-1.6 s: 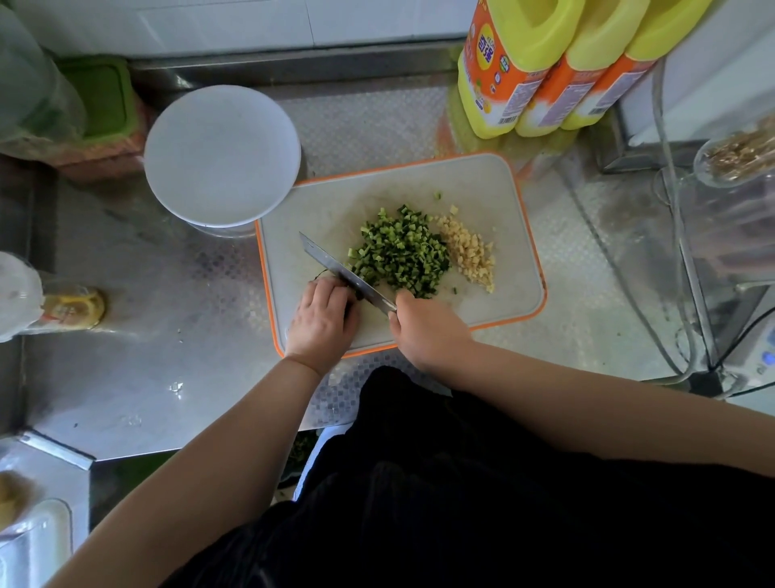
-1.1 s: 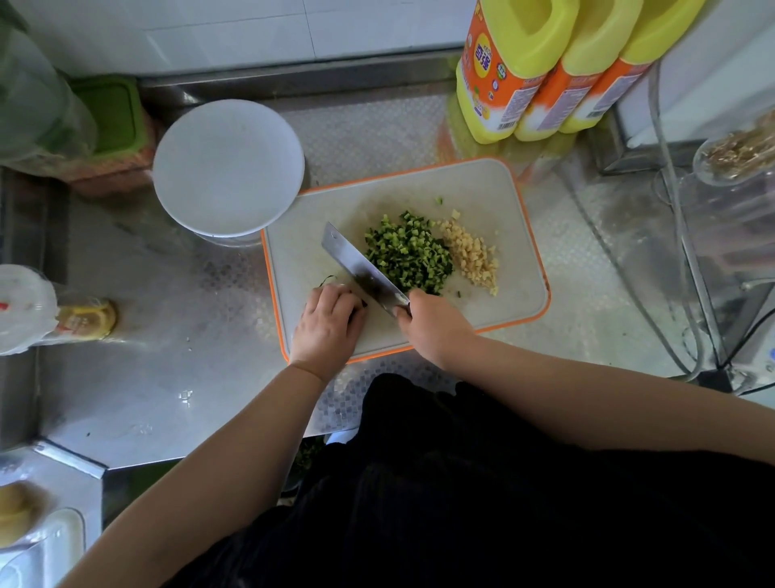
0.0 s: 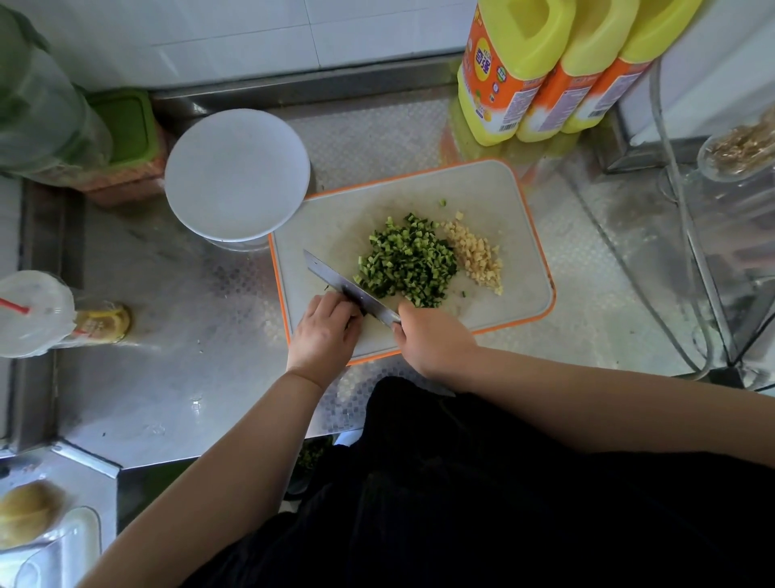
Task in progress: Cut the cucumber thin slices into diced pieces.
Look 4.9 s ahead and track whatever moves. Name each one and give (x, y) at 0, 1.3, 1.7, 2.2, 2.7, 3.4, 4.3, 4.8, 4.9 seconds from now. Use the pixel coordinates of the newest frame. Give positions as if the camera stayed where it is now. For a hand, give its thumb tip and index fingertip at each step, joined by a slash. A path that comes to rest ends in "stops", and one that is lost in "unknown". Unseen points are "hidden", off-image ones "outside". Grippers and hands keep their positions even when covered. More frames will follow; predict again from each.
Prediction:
steel cleaver with black handle: (356, 293) (363, 283) (346, 301) (356, 295) (345, 305) (348, 300) (341, 301) (338, 315) (337, 315)
bunch of thin cucumber slices: (346, 303) (348, 313) (346, 316) (349, 318) (344, 317) (346, 319) (343, 326) stops
left hand: (355, 314)/(352, 316) (352, 321)/(348, 323) (351, 327)/(347, 329) (352, 326)/(348, 328) (350, 326)/(345, 328) (347, 327)/(342, 330) (344, 333)/(339, 336) (343, 340)/(340, 337) (343, 340)/(339, 339)
right hand: (397, 319)/(407, 322) (394, 311)/(406, 318) (388, 323)/(399, 331) (390, 321)/(402, 330) (387, 328)/(398, 339) (384, 324)/(396, 333) (379, 325)/(393, 333) (379, 334)/(391, 340) (377, 336)/(388, 343)

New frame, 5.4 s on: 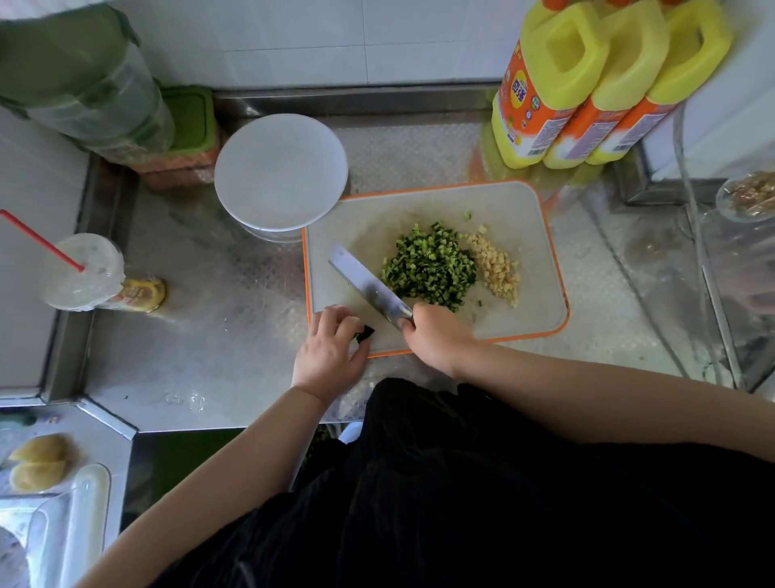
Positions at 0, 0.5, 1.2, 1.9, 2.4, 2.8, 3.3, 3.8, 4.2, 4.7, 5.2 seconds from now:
steel cleaver with black handle: (373, 290) (354, 301) (365, 293) (347, 309) (347, 310) (339, 311) (350, 302) (340, 316) (382, 286) (434, 257) (516, 246)
bunch of thin cucumber slices: (362, 332) (360, 329) (359, 331) (355, 328) (355, 330) (351, 328) (349, 329) (346, 327) hidden hidden hidden
left hand: (365, 337)/(357, 329) (362, 338)/(349, 332) (358, 333)/(353, 334) (355, 337)/(353, 338) (351, 339)/(347, 338) (347, 337)/(349, 341) (343, 340)/(345, 336) (339, 343)/(344, 339) (349, 310)/(356, 302) (372, 319)/(386, 265) (417, 284)/(417, 277)
right hand: (402, 316)/(415, 327) (390, 324)/(405, 335) (393, 319)/(406, 329) (386, 333)/(395, 339) (384, 332)/(398, 341) (382, 334)/(390, 340) (387, 323)/(402, 332) (388, 336)/(394, 340) (415, 310)/(430, 321) (444, 296)/(453, 318) (527, 273)/(525, 312)

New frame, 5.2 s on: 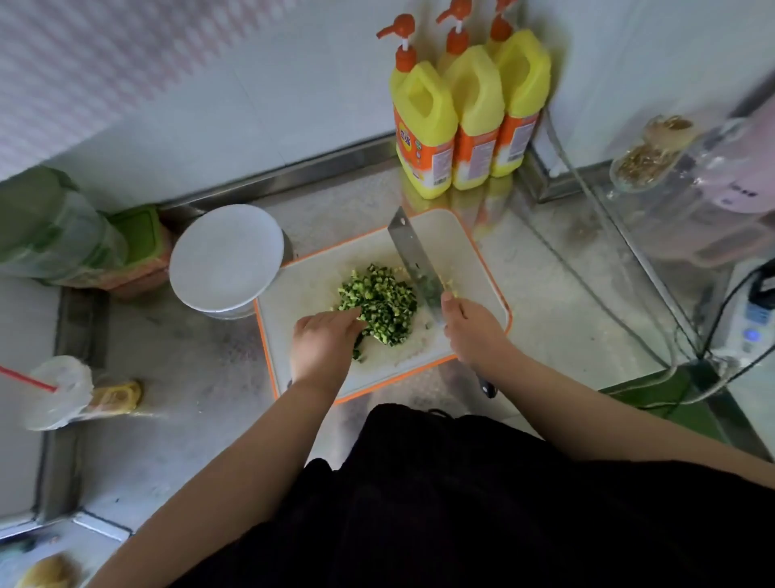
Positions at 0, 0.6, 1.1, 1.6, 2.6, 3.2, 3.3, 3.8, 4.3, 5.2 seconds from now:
steel cleaver with black handle: (423, 269) (389, 339) (394, 337) (414, 326) (446, 283) (430, 280) (428, 284) (431, 287) (437, 280) (411, 324)
left hand: (355, 324)/(356, 318) (363, 357)/(391, 303) (350, 346)/(370, 293) (347, 330)/(337, 283) (420, 312)/(410, 297) (406, 299)/(398, 297) (404, 300)/(397, 298) (398, 306)/(395, 294) (402, 298)/(399, 289) (400, 315)/(398, 287)
right hand: (441, 290)/(446, 326) (405, 350)/(419, 323) (416, 356)/(424, 334) (445, 352)/(457, 330) (465, 315)/(466, 319) (449, 312)/(449, 314) (446, 315)/(446, 317) (448, 316)/(447, 323) (455, 314)/(454, 320) (421, 343)/(421, 321)

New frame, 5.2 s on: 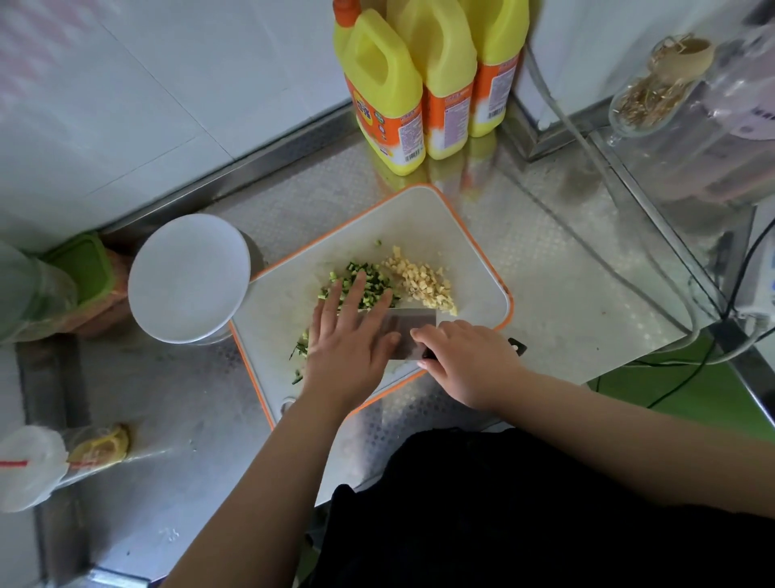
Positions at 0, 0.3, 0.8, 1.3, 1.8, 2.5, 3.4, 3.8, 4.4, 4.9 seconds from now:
steel cleaver with black handle: (402, 333) (405, 329) (417, 325) (442, 313) (453, 310) (418, 327) (405, 297) (395, 301) (367, 314) (371, 293)
pile of diced cucumber: (352, 303) (352, 303) (352, 303) (352, 303) (352, 303) (352, 303) (352, 303) (350, 309) (333, 320) (338, 323)
left hand: (388, 327)/(383, 292) (375, 325)/(356, 289) (334, 305)/(324, 294) (408, 292)/(397, 267) (443, 284)/(442, 256) (386, 327)/(381, 297) (343, 329)/(342, 310) (336, 328)/(330, 306) (302, 327)/(294, 309) (317, 306)/(315, 284)
right hand: (416, 354)/(413, 327) (425, 354)/(421, 325) (451, 353)/(451, 327) (467, 353)/(475, 327) (461, 351)/(473, 335) (444, 367)/(451, 345) (430, 332)/(428, 331) (405, 332)/(406, 324) (382, 339)/(385, 339) (397, 322)/(396, 336)

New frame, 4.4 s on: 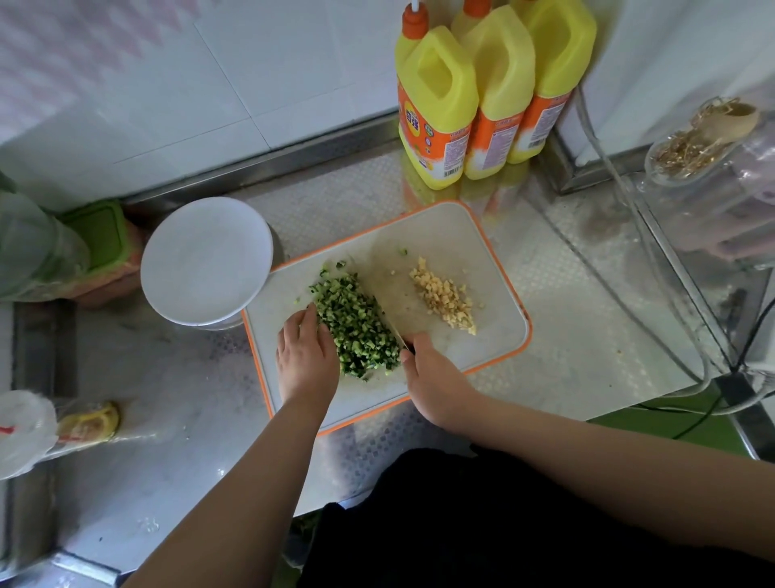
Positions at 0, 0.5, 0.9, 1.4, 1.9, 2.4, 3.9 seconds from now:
steel cleaver with black handle: (390, 321) (399, 300) (362, 298) (358, 307) (374, 323) (414, 284) (420, 299)
left hand: (320, 326)/(313, 306) (340, 307)/(340, 284) (324, 330)/(325, 305) (349, 353)/(351, 301) (319, 339)/(315, 286) (312, 323)/(311, 307) (319, 317)/(322, 314)
right hand: (403, 349)/(404, 349) (420, 333)/(419, 347) (392, 321)/(398, 340) (388, 323)/(391, 336) (413, 333)/(426, 347) (423, 321)/(421, 332) (457, 323)/(459, 348)

